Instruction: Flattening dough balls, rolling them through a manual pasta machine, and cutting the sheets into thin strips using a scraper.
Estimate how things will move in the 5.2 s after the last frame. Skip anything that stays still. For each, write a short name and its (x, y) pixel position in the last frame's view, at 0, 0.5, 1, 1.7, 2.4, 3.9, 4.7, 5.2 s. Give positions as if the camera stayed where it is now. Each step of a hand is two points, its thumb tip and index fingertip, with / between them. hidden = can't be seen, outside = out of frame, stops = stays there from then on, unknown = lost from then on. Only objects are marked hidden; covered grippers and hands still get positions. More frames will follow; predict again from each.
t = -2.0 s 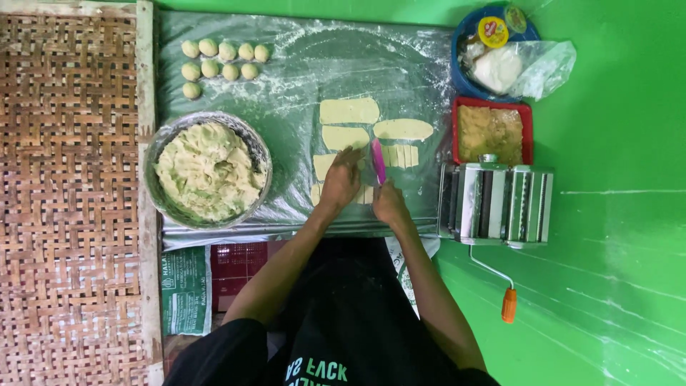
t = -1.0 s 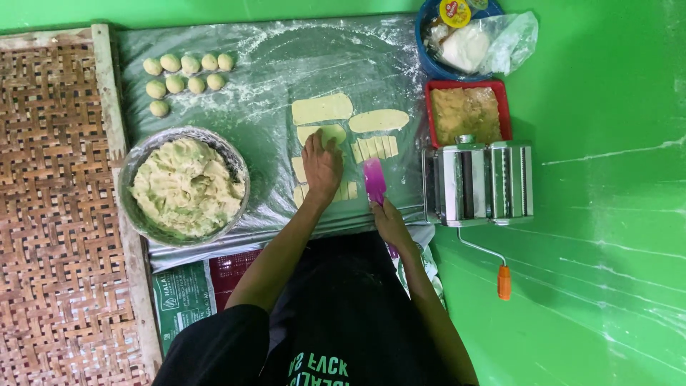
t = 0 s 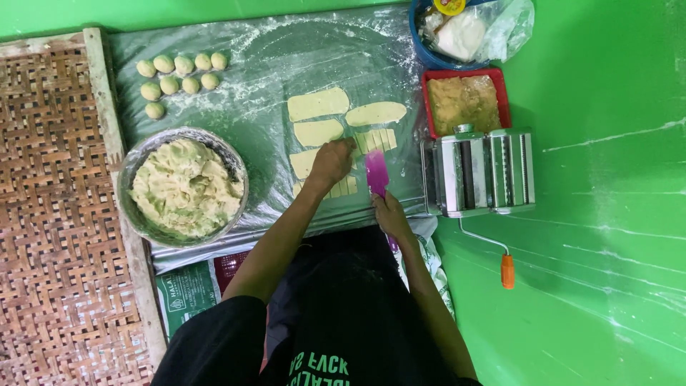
pink plastic knife: (377, 179) (378, 178) (351, 163) (347, 166) (345, 165) (363, 190) (329, 168) (331, 168)
left hand: (348, 157)/(352, 150) (345, 156)/(346, 148) (324, 163)/(322, 152) (336, 165)/(334, 155) (338, 163)/(333, 159) (221, 191)/(226, 187) (282, 185)/(289, 179) (322, 168)/(321, 151)
right hand: (372, 196)/(372, 206) (375, 196)/(373, 205) (355, 178)/(354, 191) (348, 191)/(352, 191) (345, 193)/(349, 193) (366, 213)/(363, 222) (328, 193)/(337, 191) (331, 197)/(341, 187)

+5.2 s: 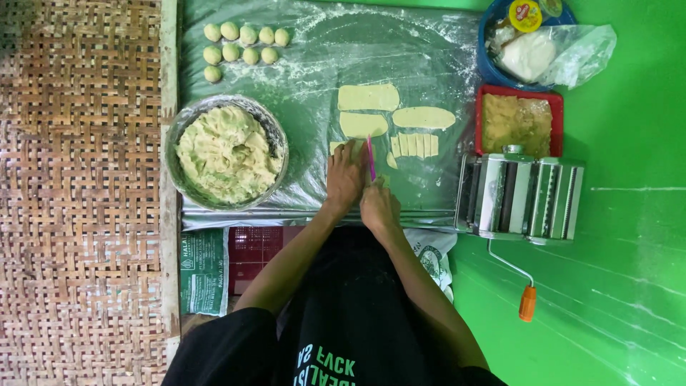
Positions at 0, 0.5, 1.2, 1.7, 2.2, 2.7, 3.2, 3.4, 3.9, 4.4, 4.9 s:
pink plastic knife: (372, 164) (372, 165) (373, 161) (376, 171) (378, 183) (377, 173) (376, 163) (373, 161) (367, 160) stops
right hand: (367, 193)/(377, 185) (370, 187)/(377, 189) (370, 182)/(375, 186) (375, 195)/(381, 199) (379, 205)/(383, 212) (375, 200)/(380, 203) (373, 186)/(377, 195) (374, 180)/(376, 191) (366, 183)/(373, 187) (363, 181)/(369, 190) (360, 184)/(364, 195)

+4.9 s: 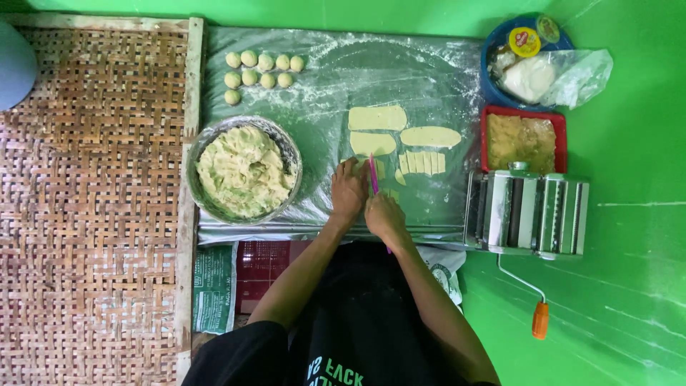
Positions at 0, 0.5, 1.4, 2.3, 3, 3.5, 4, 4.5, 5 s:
pink plastic knife: (374, 180) (372, 175) (377, 195) (379, 200) (377, 185) (369, 177) (369, 175) (369, 183) (369, 189)
right hand: (369, 199)/(372, 210) (368, 195)/(374, 201) (374, 216)/(378, 225) (380, 217)/(384, 230) (376, 201)/(380, 211) (368, 196)/(371, 206) (366, 193)/(371, 206) (364, 205)/(369, 218) (367, 208)/(371, 219)

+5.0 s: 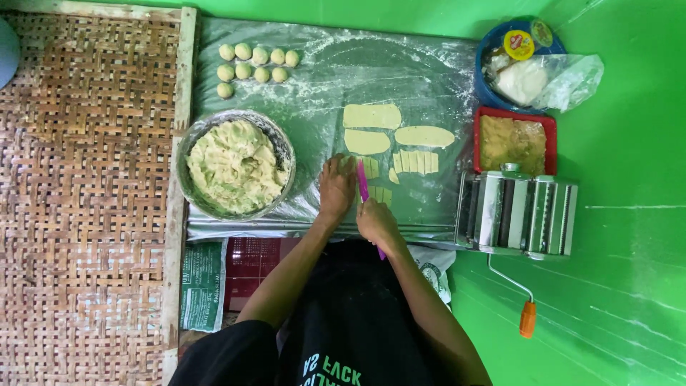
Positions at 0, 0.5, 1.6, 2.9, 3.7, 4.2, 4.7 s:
pink plastic knife: (363, 187) (363, 194) (367, 199) (354, 174) (356, 184) (360, 195) (361, 197)
right hand: (361, 205)/(364, 217) (362, 209)/(365, 222) (367, 218)/(373, 229) (352, 199)/(357, 209) (355, 205)/(359, 217) (357, 221)/(362, 232) (363, 216)/(368, 226)

